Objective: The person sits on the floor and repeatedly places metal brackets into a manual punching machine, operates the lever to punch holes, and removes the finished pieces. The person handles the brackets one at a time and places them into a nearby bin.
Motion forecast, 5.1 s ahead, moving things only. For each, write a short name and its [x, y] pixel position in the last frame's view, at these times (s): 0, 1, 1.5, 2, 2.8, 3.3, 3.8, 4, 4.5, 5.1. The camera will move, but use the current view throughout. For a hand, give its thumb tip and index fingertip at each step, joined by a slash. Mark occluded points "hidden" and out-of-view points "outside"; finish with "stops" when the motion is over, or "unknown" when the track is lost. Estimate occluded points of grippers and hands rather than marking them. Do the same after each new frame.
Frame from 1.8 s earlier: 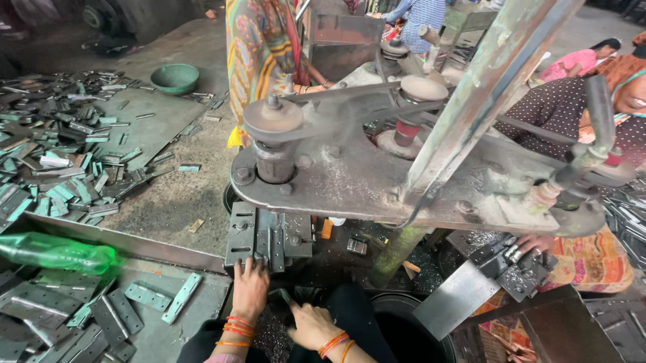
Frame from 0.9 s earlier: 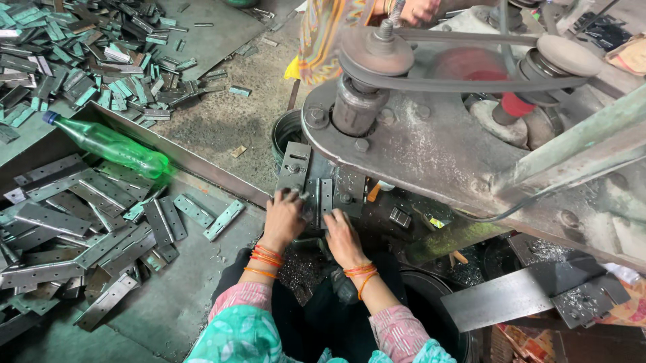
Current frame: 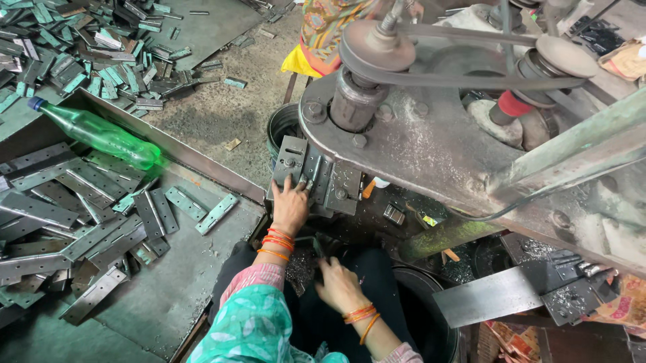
steel hinge bracket: [317, 174] [315, 166] [315, 158] [315, 158] [315, 158] [315, 158] [315, 158] [315, 158] hidden hidden
steel hinge bracket: [216, 214] [216, 214] [216, 214] [222, 208] [215, 225] [225, 187] [307, 188] [308, 186] [312, 182] [315, 175]
bent metal machine lever with black grip: [320, 252] [316, 244] [319, 260] [311, 253] [312, 245] [315, 244] [313, 242] [313, 242] [315, 244] [319, 265]
left hand: [303, 198]/[306, 189] [308, 190]/[307, 176] [304, 183]/[297, 169] [223, 221]/[224, 212] [199, 241]/[204, 224] [222, 198]/[219, 178] [302, 220]/[306, 199] [299, 220]/[305, 203] [304, 221]/[305, 211] [307, 217]/[314, 201]
right hand: [320, 289]/[322, 265] [318, 278]/[321, 256] [322, 296]/[324, 269] [312, 280]/[314, 262] [308, 277]/[312, 258] [310, 277]/[314, 256] [311, 274]/[316, 253] [311, 276]/[316, 253] [313, 279]/[317, 256] [315, 303]/[317, 278]

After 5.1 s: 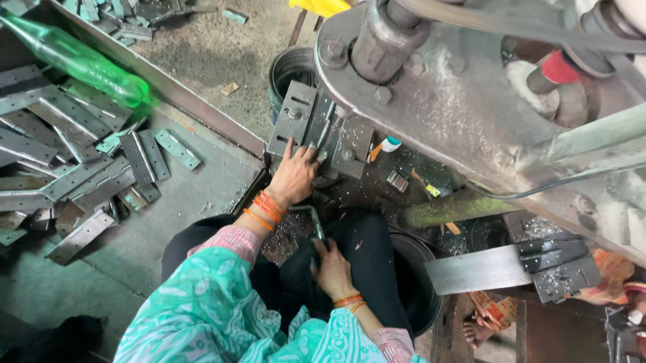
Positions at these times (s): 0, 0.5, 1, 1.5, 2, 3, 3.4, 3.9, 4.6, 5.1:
steel hinge bracket: [324, 132] [327, 131] [322, 133] [326, 130] [328, 122] [321, 144] [324, 151] [337, 167] [324, 149] [326, 141]
bent metal machine lever with black grip: [318, 226] [321, 226] [321, 220] [317, 217] [320, 220] [316, 216] [320, 210] [324, 214] [322, 208] [322, 222]
left hand: [310, 177]/[318, 160] [315, 158]/[313, 149] [317, 169]/[312, 163] [316, 155]/[317, 148] [318, 157]/[319, 141] [309, 178]/[306, 172] [313, 183]/[314, 167] [303, 160]/[311, 150] [309, 180]/[312, 155] [308, 175]/[311, 157]
right hand: [311, 262]/[315, 238] [315, 254]/[323, 231] [320, 257]/[321, 234] [316, 254]/[322, 233] [314, 256]/[317, 234] [312, 248]/[318, 229] [316, 239]/[325, 220] [354, 178]/[366, 166] [321, 232]/[327, 208] [320, 264]/[322, 236]

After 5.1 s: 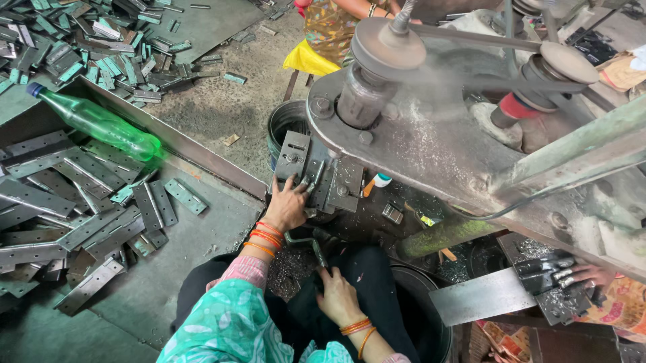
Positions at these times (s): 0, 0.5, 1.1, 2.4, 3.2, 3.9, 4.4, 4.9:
steel hinge bracket: [318, 177] [316, 176] [315, 171] [309, 161] [320, 156] stops
steel hinge bracket: [154, 205] [154, 205] [154, 205] [154, 205] [154, 205] [159, 203] [205, 245] [207, 248]
left hand: [304, 210]/[305, 193] [307, 206]/[307, 195] [307, 196]/[307, 187] [309, 196]/[308, 185] [288, 184]/[286, 175] [178, 218]/[175, 214] [202, 262]/[208, 249] [193, 255]/[171, 231]
right hand: [320, 297]/[321, 268] [315, 292]/[318, 268] [316, 290]/[318, 265] [312, 295]/[314, 269] [321, 280]/[325, 257] [323, 268]/[328, 250] [322, 268]/[327, 252] [319, 267]/[322, 254]

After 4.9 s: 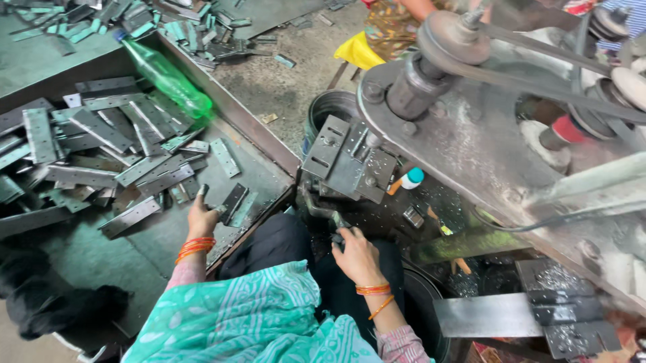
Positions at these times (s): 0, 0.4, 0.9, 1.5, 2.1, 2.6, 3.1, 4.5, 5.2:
steel hinge bracket: [235, 205] [324, 178] [341, 168] [349, 159] [345, 156] [346, 156] [346, 153] [346, 152] [352, 143]
bent metal machine lever with black grip: [339, 222] [338, 224] [333, 220] [330, 226] [323, 223] [328, 231] [322, 230] [321, 219] [325, 212]
left hand: [220, 210]/[205, 184] [310, 177]/[306, 151] [331, 200]/[329, 184] [331, 187]/[334, 177] [334, 177]/[333, 171] [334, 179]/[333, 175] [333, 180]/[331, 176] [336, 177]/[334, 175] [343, 155]/[341, 155]
right hand: [334, 243]/[339, 232] [331, 245]/[336, 232] [328, 251]/[336, 231] [328, 266]/[334, 244] [330, 260]/[336, 238] [328, 263]/[335, 243] [325, 269]/[330, 248] [331, 252]/[337, 233] [331, 259]/[333, 239]

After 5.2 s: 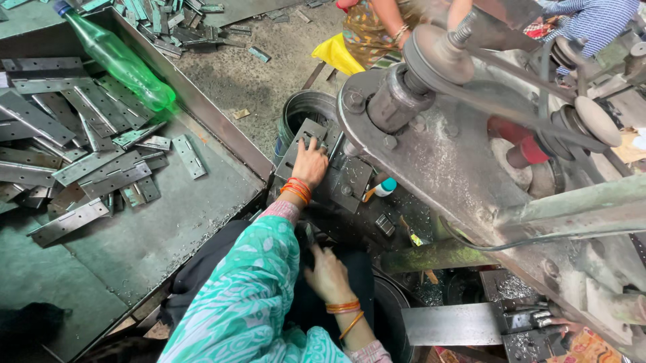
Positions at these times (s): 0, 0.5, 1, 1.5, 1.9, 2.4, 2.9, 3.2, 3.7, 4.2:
steel hinge bracket: [334, 151] [338, 150] [333, 150] [339, 158] [323, 187] [319, 191] [325, 207] [328, 171] [327, 179] [333, 180]
bent metal machine lever with black grip: [311, 236] [310, 260] [344, 245] [353, 229] [349, 240] [348, 243] [348, 243] [348, 243] [348, 243] [359, 227]
left hand: [322, 162]/[320, 162] [324, 161]/[321, 159] [301, 195]/[302, 187] [318, 174]/[320, 165] [297, 210]/[301, 199] [288, 178]/[291, 171] [298, 194]/[292, 174] [314, 196]/[314, 175] [307, 214]/[316, 188] [306, 213]/[317, 188]
right hand: [306, 271]/[309, 250] [296, 285]/[301, 263] [307, 255]/[315, 240] [310, 256]/[317, 238] [306, 251]/[314, 236] [336, 217]/[341, 208] [337, 226]/[341, 212] [330, 204]/[330, 182] [323, 225]/[325, 202] [317, 256]/[326, 237]

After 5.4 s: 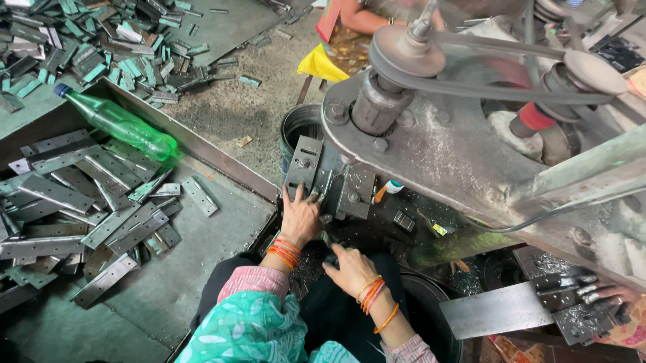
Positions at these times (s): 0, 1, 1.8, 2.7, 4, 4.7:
steel hinge bracket: [327, 189] [328, 184] [328, 186] [330, 175] [330, 170] [334, 165]
bent metal machine lever with black grip: [327, 240] [316, 250] [321, 256] [322, 250] [321, 265] [315, 263]
left hand: [329, 218]/[321, 197] [327, 208]/[321, 198] [326, 211]/[322, 197] [322, 201]/[321, 195] [323, 204]/[320, 201] [324, 189]/[325, 186]
right hand: [325, 265]/[333, 248] [326, 287]/[333, 256] [327, 285]/[332, 256] [331, 271]/[337, 250] [329, 294]/[337, 259] [328, 284]/[333, 256]

